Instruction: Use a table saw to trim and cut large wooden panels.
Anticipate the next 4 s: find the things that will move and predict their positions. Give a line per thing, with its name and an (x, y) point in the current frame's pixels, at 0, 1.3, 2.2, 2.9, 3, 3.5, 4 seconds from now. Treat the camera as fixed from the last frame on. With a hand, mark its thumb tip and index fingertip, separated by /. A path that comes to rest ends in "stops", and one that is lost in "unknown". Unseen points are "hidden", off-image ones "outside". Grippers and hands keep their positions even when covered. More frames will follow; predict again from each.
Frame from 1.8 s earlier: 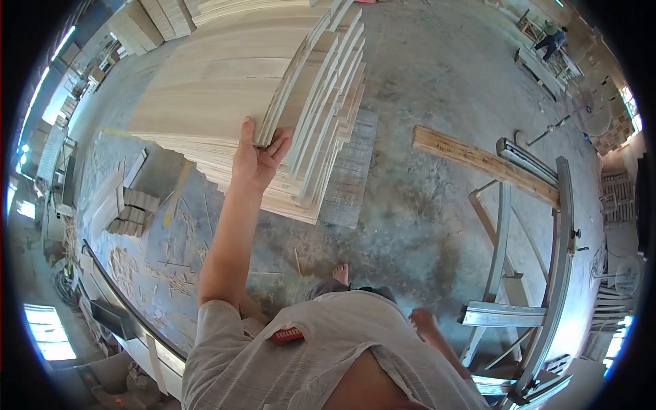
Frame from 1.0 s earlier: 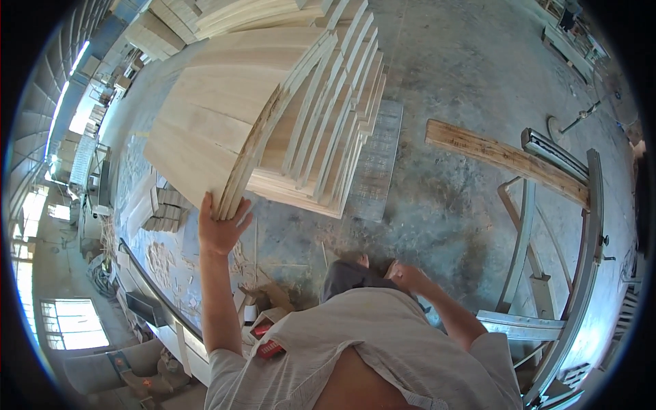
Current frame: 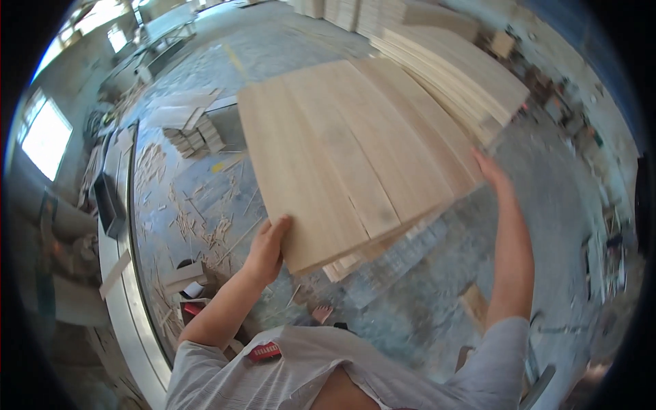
pale wooden panel bundle: (354, 154) (350, 172) (387, 204) (482, 307) (489, 339) outside outside
left hand: (284, 215)/(293, 216) (240, 204)/(260, 213) (300, 201)/(310, 190) (352, 229)/(364, 208) (387, 253)/(396, 227) (503, 336)/(491, 340) (475, 364)/(462, 367)
right hand: (471, 147)/(475, 148) (457, 174)/(442, 186) (452, 237)/(432, 239) (486, 393)/(471, 379) outside/(464, 399) outside outside

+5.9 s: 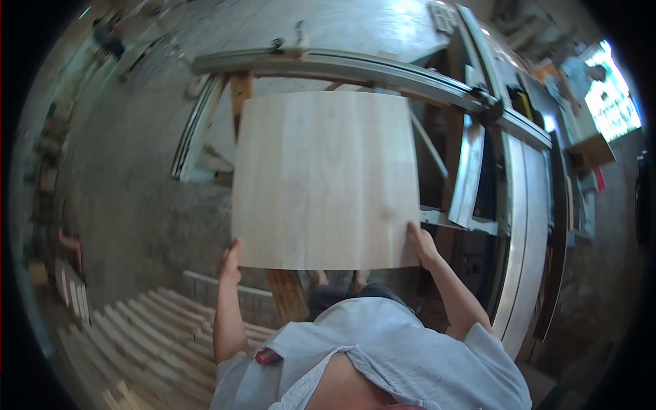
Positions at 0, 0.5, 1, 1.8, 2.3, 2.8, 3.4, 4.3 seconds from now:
pale wooden panel bundle: (326, 179) (312, 137) (306, 135) (311, 134) (315, 127) (304, 123) stops
left hand: (237, 241)/(243, 240) (220, 178)/(231, 180) (216, 166)/(220, 171) (221, 161)/(223, 167) (243, 273)/(234, 268) (257, 373)/(255, 364) outside outside
right hand: (409, 229)/(406, 234) (386, 171)/(390, 183) (375, 173)/(381, 184) (378, 169)/(385, 178) (379, 173)/(387, 181) (399, 233)/(395, 230) (289, 382)/(287, 377) outside

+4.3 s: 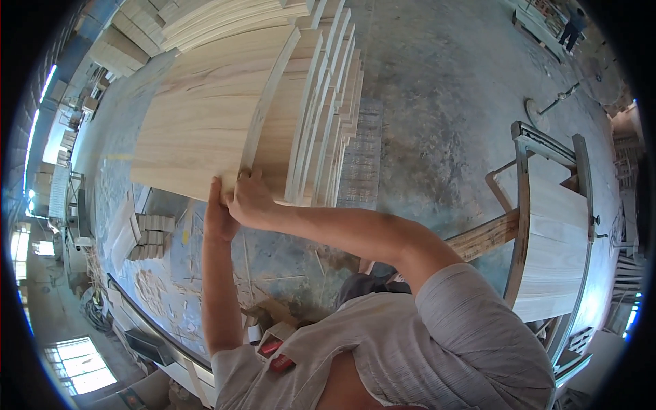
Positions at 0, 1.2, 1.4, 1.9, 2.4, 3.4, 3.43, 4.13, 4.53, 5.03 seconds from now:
dark-streaked wooden panel bundle: (205, 113) (241, 221) (248, 204) (287, 163) (446, 170) outside outside outside outside outside
left hand: (215, 178)/(238, 171) (199, 296)/(221, 287) (199, 287)/(219, 276) unknown
right hand: (229, 194)/(242, 180) (342, 133)/(341, 148) (333, 129)/(330, 145) (365, 127)/(372, 142) (529, 263)/(511, 246) outside outside outside outside outside

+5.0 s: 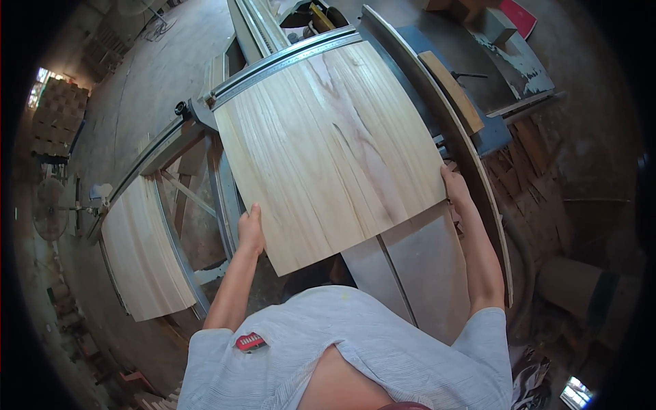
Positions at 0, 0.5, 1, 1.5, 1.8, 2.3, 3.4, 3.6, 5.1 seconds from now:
dark-streaked wooden panel bundle: (328, 152) (306, 155) (330, 162) (327, 159) (331, 163) (339, 155) (340, 157) (340, 154) (325, 147)
left hand: (254, 204)/(261, 206) (236, 211)/(247, 211) (272, 232)/(267, 244) (281, 238)/(274, 243) (290, 256)/(275, 249) (290, 255)/(277, 256) (287, 248)/(274, 242) (287, 247)/(275, 241) (262, 227)/(272, 224)
right hand: (443, 166)/(441, 175) (423, 154)/(423, 163) (447, 171)/(444, 180) (455, 170)/(452, 178) (461, 169)/(461, 182) (466, 165)/(471, 173) (466, 159)/(471, 168) (468, 159)/(474, 169) (438, 156)/(438, 167)

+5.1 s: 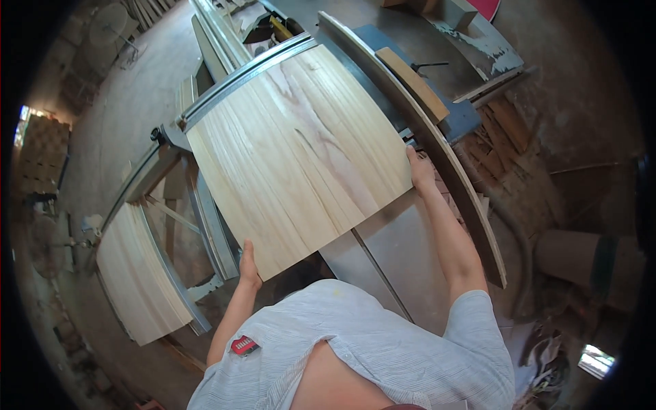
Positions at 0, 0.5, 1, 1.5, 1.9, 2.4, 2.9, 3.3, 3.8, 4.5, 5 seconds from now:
dark-streaked wooden panel bundle: (297, 156) (298, 164) (300, 159) (303, 161) (295, 153) (297, 151) (300, 153) (294, 151) (280, 133) (251, 85) (234, 66)
metal sliding saw carriage with crosscut fence: (203, 215) (203, 215) (203, 215) (203, 215) (203, 215) (203, 215) (206, 206) (201, 204) (192, 188) (171, 141) (164, 117)
left hand: (247, 240)/(258, 237) (256, 260)/(256, 269) (261, 252)/(255, 261) (249, 255)/(235, 252) (279, 199)/(266, 179) (274, 205)/(262, 183) (209, 223)/(206, 229) (207, 224)/(204, 231) (195, 206)/(193, 214) (174, 159)/(174, 169) (165, 140)/(164, 150)
right hand: (410, 148)/(413, 159) (424, 169)/(421, 174) (422, 160)/(419, 168) (403, 187)/(412, 188) (367, 196)/(372, 206) (374, 189)/(365, 218) (379, 188)/(368, 217) (371, 182)/(363, 210) (354, 159)/(350, 189) (310, 100)/(310, 132) (279, 67)/(280, 93)

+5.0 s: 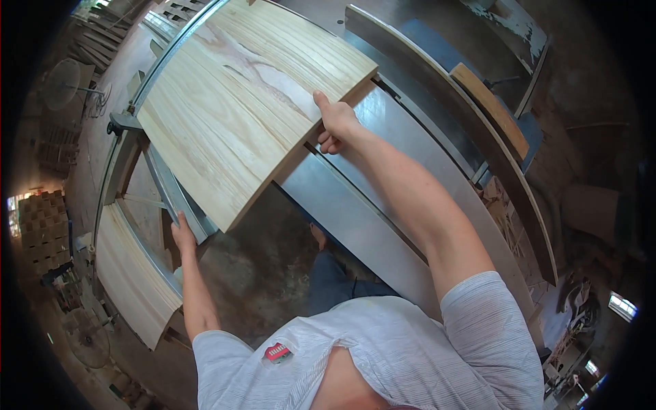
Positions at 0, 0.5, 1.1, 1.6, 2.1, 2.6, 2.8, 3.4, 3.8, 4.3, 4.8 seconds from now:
dark-streaked wooden panel bundle: (246, 100) (219, 82) (217, 81) (203, 81) (210, 89) (279, 131) (310, 157) (364, 196) (390, 225) (426, 227) (453, 212)
metal sliding saw carriage with crosscut fence: (166, 184) (151, 158) (153, 157) (137, 163) (148, 179) (197, 211) (220, 234) (271, 278) (287, 284) stops
left hand: (179, 210)/(180, 217) (158, 180)/(161, 188) (157, 177)/(157, 188) (147, 185)/(148, 196) (161, 201)/(163, 211) (218, 243)/(216, 249) (242, 267)/(239, 271) (300, 312)/(284, 314) (328, 296)/(322, 283) (362, 292)/(356, 281) (367, 280)/(367, 268)
right hand: (318, 92)/(323, 125) (285, 59)/(291, 89) (285, 56)/(289, 89) (276, 50)/(282, 85) (293, 62)/(303, 95) (382, 135)/(383, 170) (415, 171)/(410, 202) (495, 197)/(497, 192) (502, 218)/(504, 203) (522, 220)/(514, 213) (523, 193)/(509, 189)

